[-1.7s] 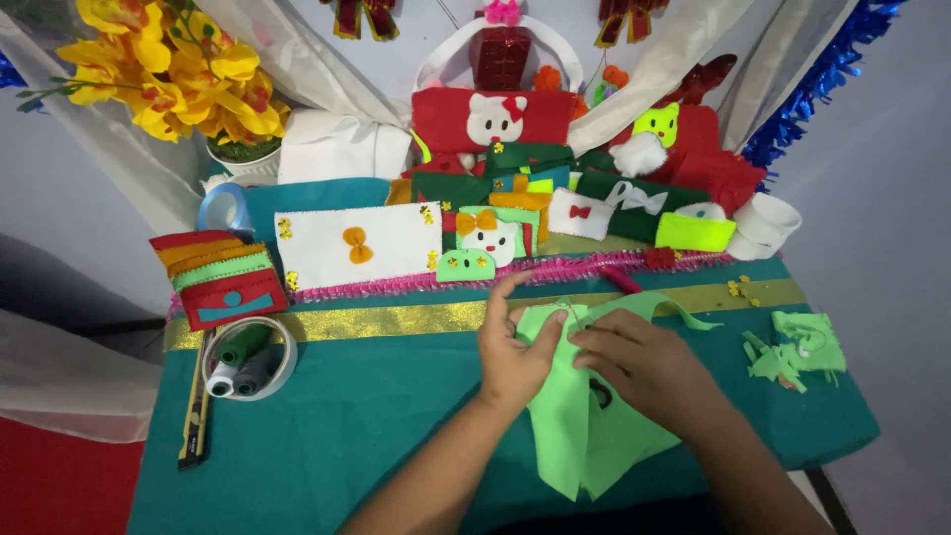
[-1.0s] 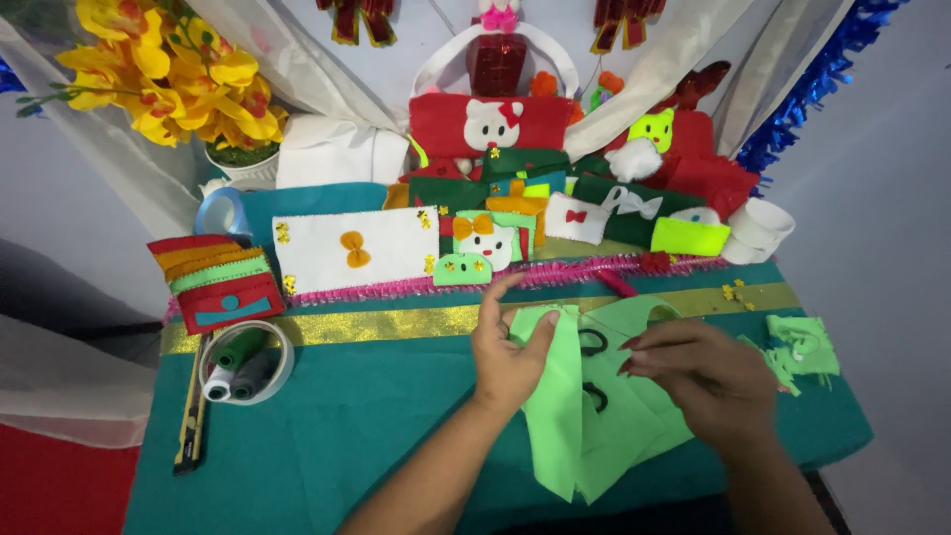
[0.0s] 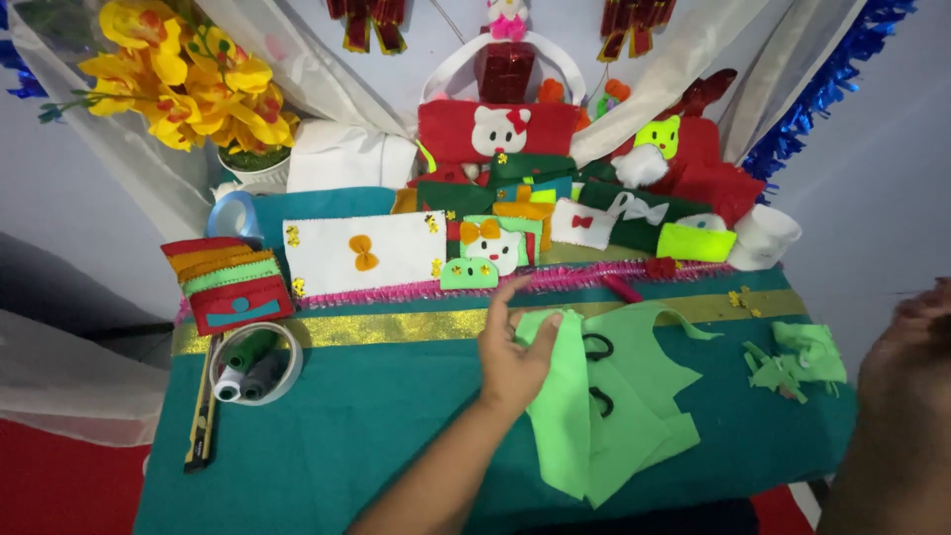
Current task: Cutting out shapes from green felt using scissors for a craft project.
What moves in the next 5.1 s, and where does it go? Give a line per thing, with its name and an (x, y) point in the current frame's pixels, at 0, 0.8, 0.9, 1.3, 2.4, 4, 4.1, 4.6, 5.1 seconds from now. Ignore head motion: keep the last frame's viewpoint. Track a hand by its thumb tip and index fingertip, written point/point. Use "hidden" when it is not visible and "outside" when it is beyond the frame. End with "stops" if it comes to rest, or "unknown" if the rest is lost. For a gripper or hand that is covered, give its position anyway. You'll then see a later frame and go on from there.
folded light green felt piece: (563, 398) (565, 405) (566, 405) (570, 405) (560, 411) (517, 379) (519, 385) (516, 428) (506, 429)
sewing needle with thread: (664, 339) (589, 325) (589, 336) (581, 337) (654, 342) hidden hidden hidden hidden
left hand: (559, 319)/(529, 280) (576, 333)/(544, 291) (567, 327)/(534, 290) (575, 335)/(538, 294) (577, 344)/(566, 296) (542, 318)/(549, 289) (543, 322)/(552, 294) (529, 355)/(531, 318) (530, 358)/(526, 321)
right hand: (946, 318)/(946, 304) (615, 347)/(600, 319) (600, 353)/(599, 334) (588, 345)/(584, 337) (666, 322)/(656, 332) unknown

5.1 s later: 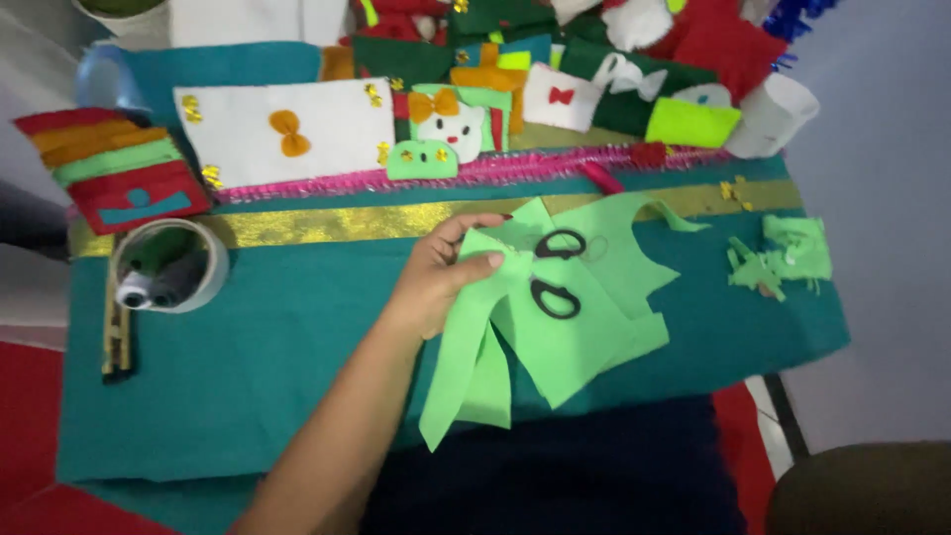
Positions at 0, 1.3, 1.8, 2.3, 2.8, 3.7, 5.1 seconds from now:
folded light green felt piece: (470, 336) (504, 303) (428, 404) (418, 406) (415, 400) (481, 381) (559, 401)
sewing needle with thread: hidden hidden (572, 291) (583, 293) (563, 308) hidden (564, 302)
left hand: (498, 259)/(496, 217) (498, 255)/(474, 201) (482, 317)/(499, 292) (495, 308)/(514, 296) (483, 318)/(499, 293) (534, 334)/(537, 290) (582, 334)/(539, 320)
right hand: (898, 254)/(927, 171) (822, 247)/(793, 272) (596, 301)/(578, 288) (604, 281)/(584, 277) (594, 291)/(576, 285) (879, 170)/(869, 171) (572, 308)/(559, 311)

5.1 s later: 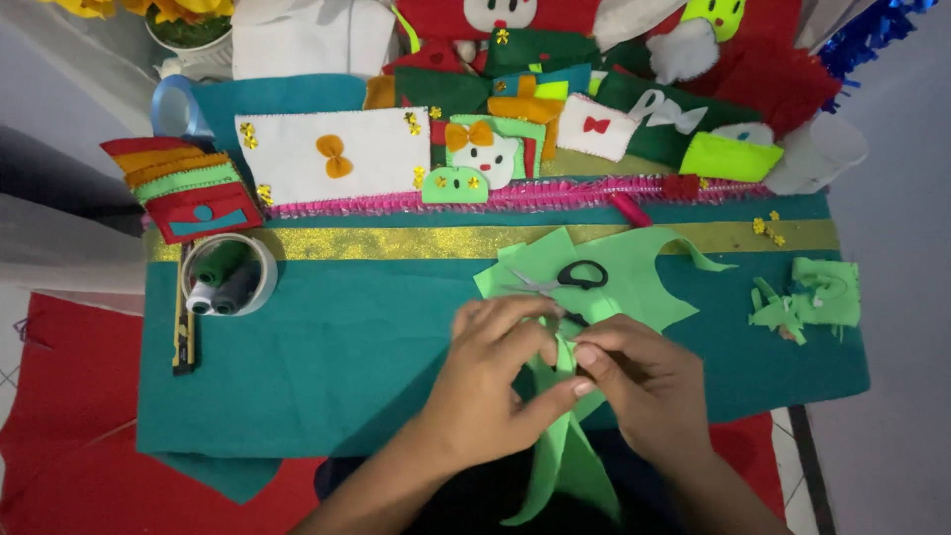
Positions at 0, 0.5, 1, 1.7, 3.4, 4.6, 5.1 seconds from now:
folded light green felt piece: (562, 438) (562, 424) (553, 421) (542, 417) (529, 427) (529, 418) (530, 408)
sewing needle with thread: (575, 343) (550, 345) (572, 345) (573, 344) hidden (563, 379) (561, 382)
left hand: (586, 384)/(548, 364) (539, 354)/(538, 354) (556, 379)/(556, 352) (527, 369)/(566, 348) (549, 364)/(547, 366) (528, 385)/(555, 373) (527, 367)/(539, 363)
right hand: (582, 351)/(570, 350) (561, 359)/(554, 329) (583, 346)/(577, 355) (581, 345)/(579, 350) (918, 322)/(931, 294) (583, 398)/(564, 399) (582, 405)/(561, 405)

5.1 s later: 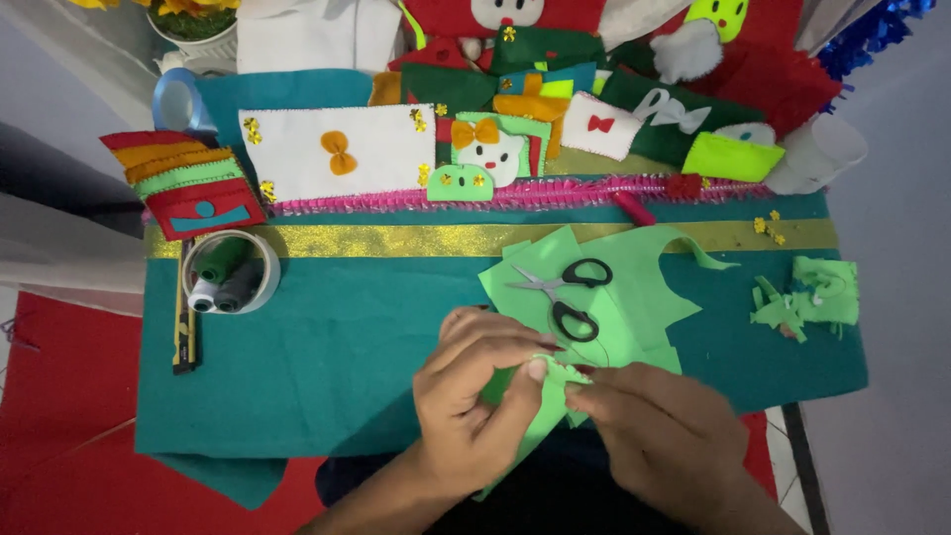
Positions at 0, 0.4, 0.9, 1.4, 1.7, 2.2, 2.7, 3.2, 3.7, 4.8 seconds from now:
folded light green felt piece: (544, 401) (550, 394) (571, 370) (573, 373) (570, 366) (565, 370) (540, 366) (526, 362) (554, 393) (547, 405)
sewing needle with thread: (571, 377) (620, 382) (564, 395) (565, 397) (569, 395) (570, 398) (571, 402) (567, 391) (564, 374) (651, 324)
left hand: (541, 360)/(553, 357) (540, 374)/(545, 366) (543, 385)/(560, 381) (536, 379)/(565, 376) (542, 388)/(572, 380) (523, 423)/(503, 462) (521, 441)/(520, 459) (537, 431)/(521, 452) (547, 392)/(539, 410) (538, 375)/(525, 359)
right hand: (592, 401)/(571, 401) (639, 393)/(634, 375) (571, 400)/(554, 406) (577, 402)/(550, 393) (576, 403)/(570, 418) (582, 402)/(573, 407) (579, 406)/(579, 432) (574, 399)/(579, 415) (574, 374)/(568, 370) (693, 300)/(682, 299)

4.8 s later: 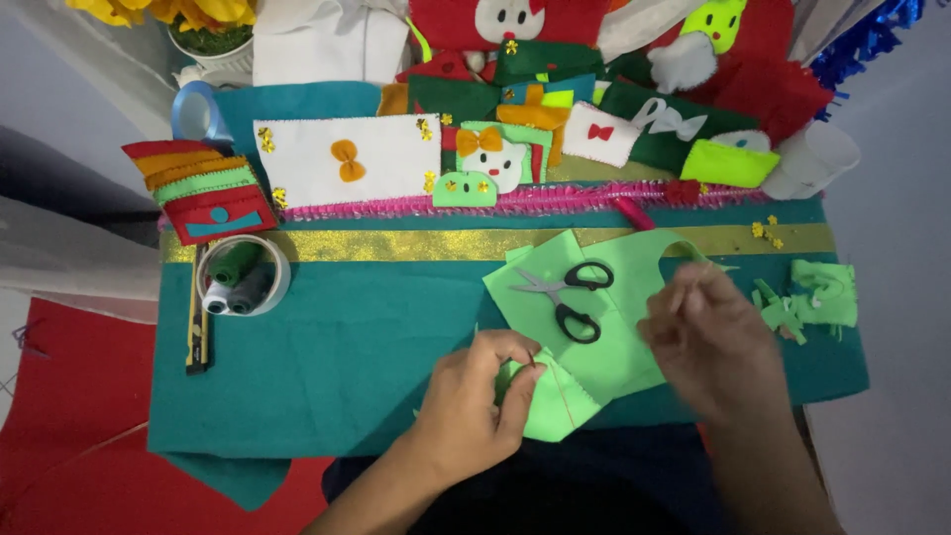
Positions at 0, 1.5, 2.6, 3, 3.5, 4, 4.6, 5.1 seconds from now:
folded light green felt piece: (547, 401) (534, 428) (547, 396) (544, 387) (543, 377) (487, 339) (539, 429) (543, 430)
sewing needle with thread: (648, 321) (695, 339) (604, 349) (567, 373) (562, 361) (558, 355) (629, 311) (580, 362)
left hand: (538, 372)/(525, 356) (543, 389)/(530, 342) (541, 362)/(541, 349) (551, 360)/(552, 355) (531, 354)/(547, 352) (525, 355)/(552, 356) (545, 385)/(544, 340) (547, 380)/(539, 335)
right hand: (688, 298)/(677, 296) (926, 244)/(877, 259) (616, 367)/(608, 359) (578, 387)/(562, 387) (567, 370)/(555, 369) (565, 353)/(555, 353) (645, 290)/(637, 295) (605, 370)/(583, 356)

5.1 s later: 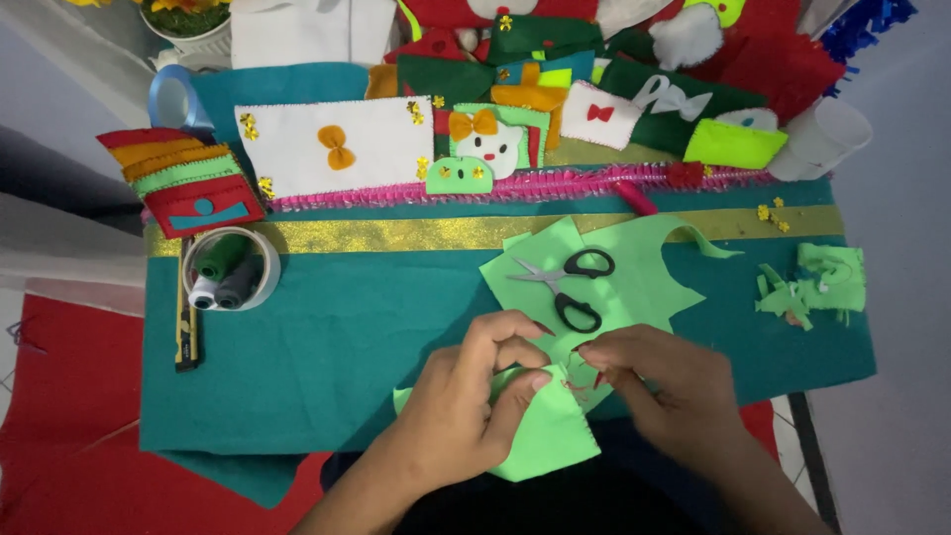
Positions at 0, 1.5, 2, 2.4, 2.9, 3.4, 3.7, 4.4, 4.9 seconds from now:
folded light green felt piece: (541, 431) (526, 414) (526, 416) (541, 390) (533, 407) (459, 379) (532, 403) (544, 428) (528, 421)
sewing needle with thread: (580, 357) (673, 313) (622, 352) (582, 383) (558, 386) (556, 385) (577, 363) (575, 363) (607, 327)
left hand: (545, 378)/(536, 331) (528, 365)/(515, 318) (530, 368)/(512, 317) (540, 366)/(542, 335) (529, 371)/(550, 352) (558, 403)/(573, 399) (525, 383)/(555, 381) (537, 384)/(528, 346) (532, 376)/(506, 323)
right hand: (605, 365)/(583, 350) (732, 284)/(702, 313) (882, 254)/(862, 225) (589, 386)/(586, 403) (565, 394)/(547, 392) (556, 385)/(561, 415) (588, 341)/(583, 365) (599, 333)/(594, 339) (629, 340)/(621, 335)

